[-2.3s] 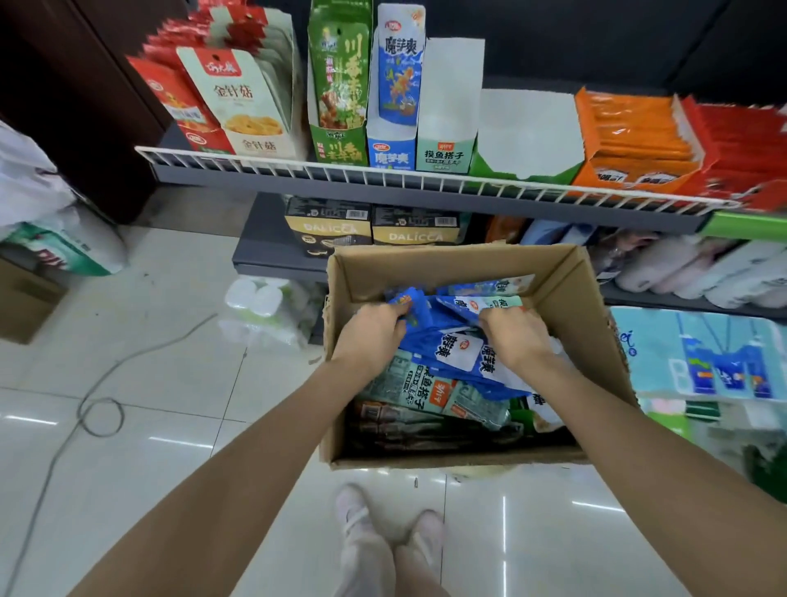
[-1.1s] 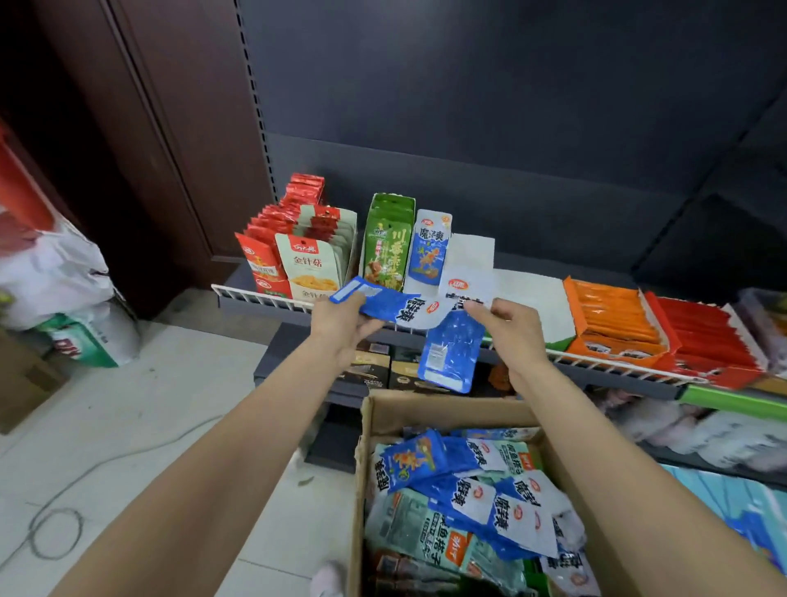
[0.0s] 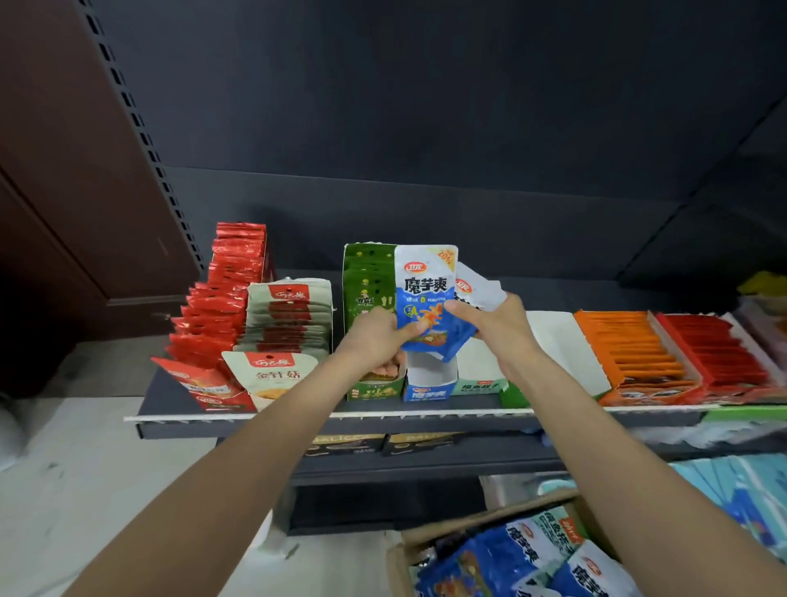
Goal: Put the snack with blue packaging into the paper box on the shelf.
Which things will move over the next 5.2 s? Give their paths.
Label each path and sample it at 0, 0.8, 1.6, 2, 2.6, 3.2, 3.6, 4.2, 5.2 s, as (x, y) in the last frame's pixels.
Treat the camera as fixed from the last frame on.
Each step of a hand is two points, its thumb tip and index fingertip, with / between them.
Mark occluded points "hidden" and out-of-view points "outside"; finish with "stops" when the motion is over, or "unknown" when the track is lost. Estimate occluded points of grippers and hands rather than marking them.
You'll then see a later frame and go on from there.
bunch of blue and white snack packets: hidden hidden hidden hidden (521, 563) (538, 566) (518, 476) (441, 361) (464, 328)
left hand: (427, 322)/(408, 347) (414, 262)/(412, 262) (420, 274)/(424, 248) (496, 396)/(492, 376) outside/(481, 543) (505, 530)/(497, 529) (424, 467)/(438, 479) (411, 378)/(403, 351) (432, 332)/(419, 313)
right hand: (446, 303)/(451, 289) (454, 258)/(449, 260) (460, 289)/(457, 271) (526, 404)/(512, 390) (578, 550)/(558, 500) (583, 518)/(563, 510) (585, 446)/(574, 451) (497, 368)/(481, 358) (501, 288)/(484, 281)

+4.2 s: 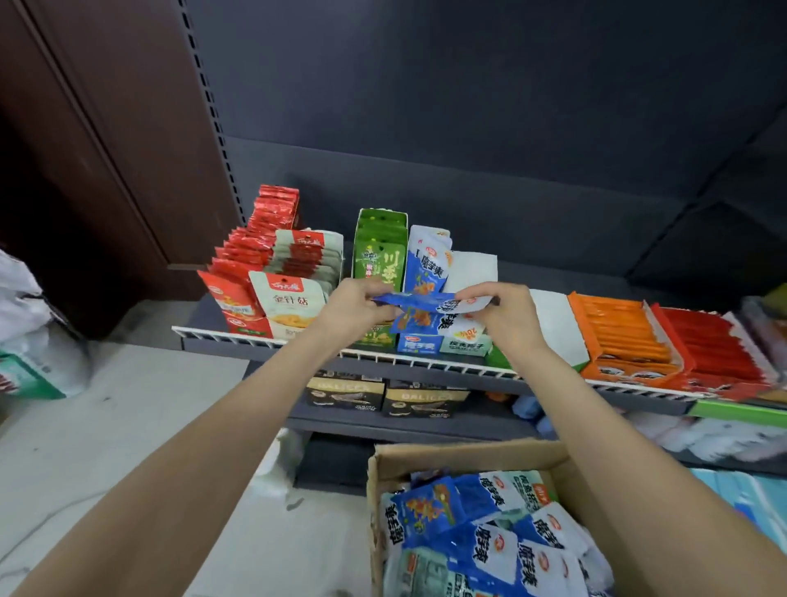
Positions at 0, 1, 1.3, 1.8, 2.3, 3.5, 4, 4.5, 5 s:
bunch of blue and white snack packets: (424, 304) (452, 285) (445, 268) (432, 281) (427, 282) (418, 268) stops
bunch of blue and white snack packets: hidden hidden hidden hidden hidden (484, 497) (461, 505) (485, 513) (513, 488)
left hand: (394, 310)/(393, 291) (421, 281)/(414, 268) (438, 257)/(431, 251) (407, 250)/(411, 215) (399, 258)/(408, 212) (473, 484)/(469, 453) (436, 545)/(439, 499) (456, 554)/(497, 540) (485, 523)/(535, 520)
right hand: (470, 312)/(455, 300) (481, 246)/(468, 239) (460, 218)/(444, 220) (437, 249)/(436, 242) (424, 242)/(419, 235) (514, 495)/(499, 474) (508, 514)/(495, 486) (521, 503)/(519, 492) (552, 476)/(530, 450)

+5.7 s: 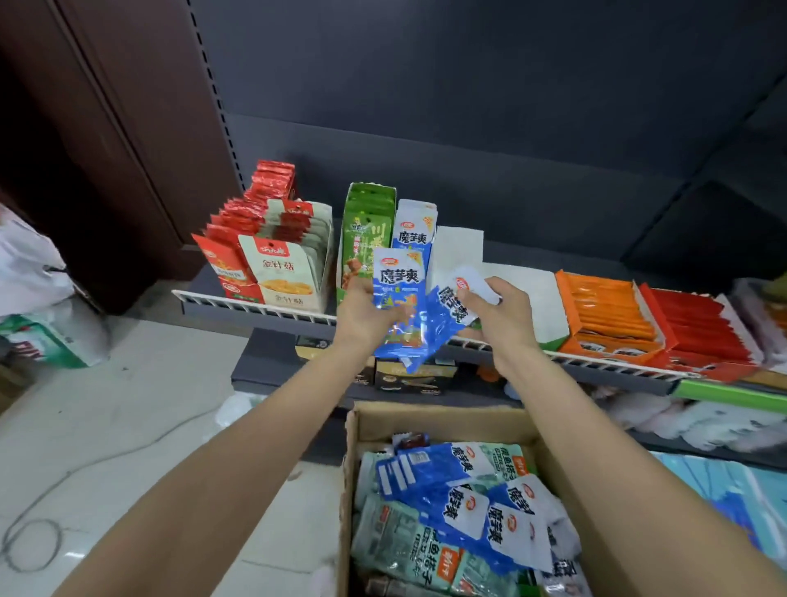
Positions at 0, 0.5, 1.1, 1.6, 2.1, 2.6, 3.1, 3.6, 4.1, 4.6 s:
bunch of blue and white snack packets: (418, 308) (409, 247) (427, 235) (415, 265) (411, 255) stops
bunch of blue and white snack packets: hidden hidden hidden hidden hidden (455, 469) (451, 477) (441, 472) (474, 427) (439, 306)
left hand: (409, 308)/(380, 291) (403, 256)/(407, 234) (413, 203)/(411, 183) (405, 217)/(413, 208) (428, 289)/(436, 280) (433, 478)/(432, 448) (419, 484)/(423, 475) (414, 488)/(409, 483) (446, 449)/(460, 425) (432, 319)/(417, 315)
right hand: (460, 286)/(465, 289) (440, 197)/(428, 224) (429, 229)/(435, 221) (428, 228)/(426, 223) (455, 302)/(445, 302) (476, 504)/(482, 468) (492, 530)/(475, 506) (471, 452)/(483, 464) (510, 422)/(501, 419) (471, 301)/(472, 309)

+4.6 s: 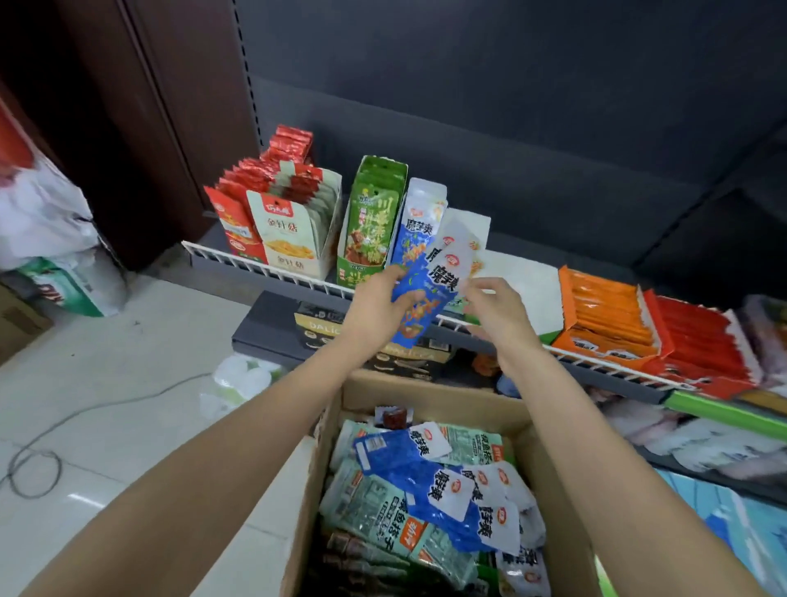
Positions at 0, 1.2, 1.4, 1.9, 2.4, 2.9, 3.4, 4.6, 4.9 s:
bunch of blue and white snack packets: (433, 281) (416, 254) (415, 247) (413, 245) (413, 245) (413, 245) (413, 245) hidden hidden
bunch of blue and white snack packets: hidden hidden hidden (411, 442) (422, 466) (466, 449) (467, 370) (417, 221) (411, 245)
left hand: (421, 289)/(408, 285) (407, 205)/(413, 192) (405, 204)/(413, 189) (427, 345)/(426, 337) (395, 472)/(393, 440) (411, 425)/(421, 429) (432, 364)/(427, 366) (405, 212)/(405, 196) (408, 214)/(419, 193)
right hand: (462, 276)/(463, 286) (432, 216)/(434, 211) (439, 223)/(444, 207) (448, 365)/(440, 358) (428, 511)/(437, 464) (489, 428)/(497, 434) (487, 341)/(521, 319) (428, 214)/(436, 206) (418, 234)/(434, 210)

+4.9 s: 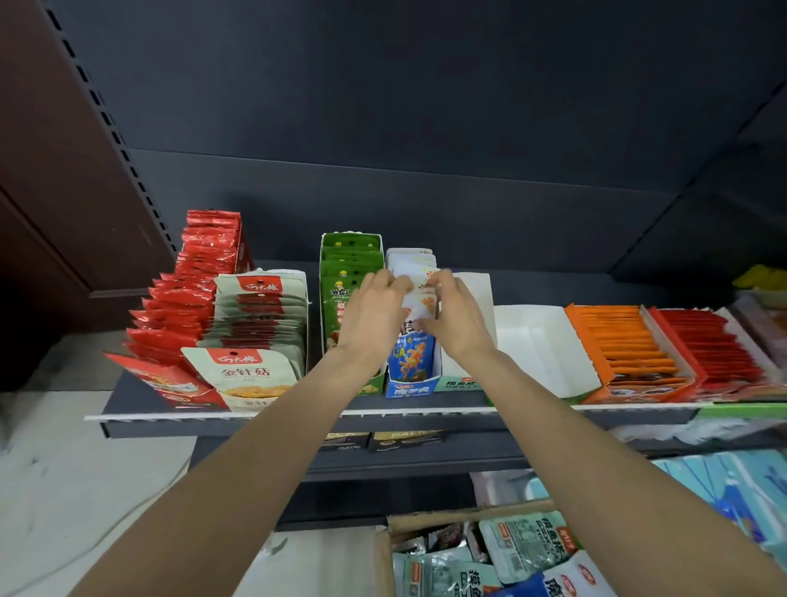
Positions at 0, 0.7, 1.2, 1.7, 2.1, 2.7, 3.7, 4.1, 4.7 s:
bunch of blue and white snack packets: hidden outside outside (600, 574) (542, 473) (425, 316) (413, 337) stops
left hand: (404, 304)/(409, 273) (503, 482)/(508, 463) outside (554, 578)/(538, 560) (516, 488)/(489, 462) (412, 305)/(399, 279) (476, 438)/(479, 418) outside/(508, 582) outside/(484, 586)
right hand: (417, 321)/(428, 287) (520, 490)/(505, 476) outside/(530, 588) (597, 547)/(629, 491) (533, 466)/(549, 463) (428, 320)/(434, 309) (502, 441)/(491, 431) outside/(551, 572) outside/(556, 579)

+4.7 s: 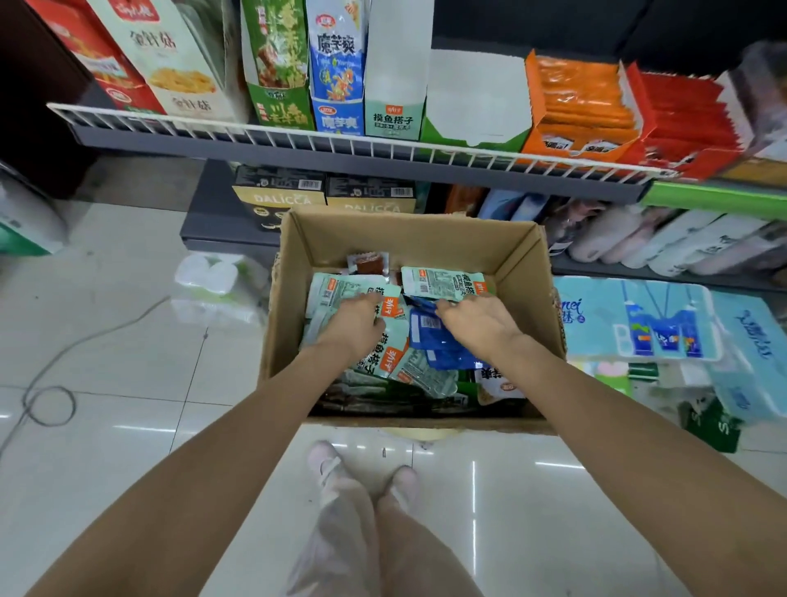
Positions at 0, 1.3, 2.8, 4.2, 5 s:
blue and white snack packet: (445, 326) outside (331, 39) (331, 39) hidden
bunch of blue and white snack packets: hidden (456, 327) (456, 327) (363, 121) (330, 28)
left hand: (379, 317)/(381, 290) outside (416, 248)/(414, 234) (309, 93)/(296, 96) outside
right hand: (469, 314)/(445, 293) (349, 9)/outside (453, 281)/(449, 269) (398, 107)/(428, 119) (324, 10)/(339, 6)

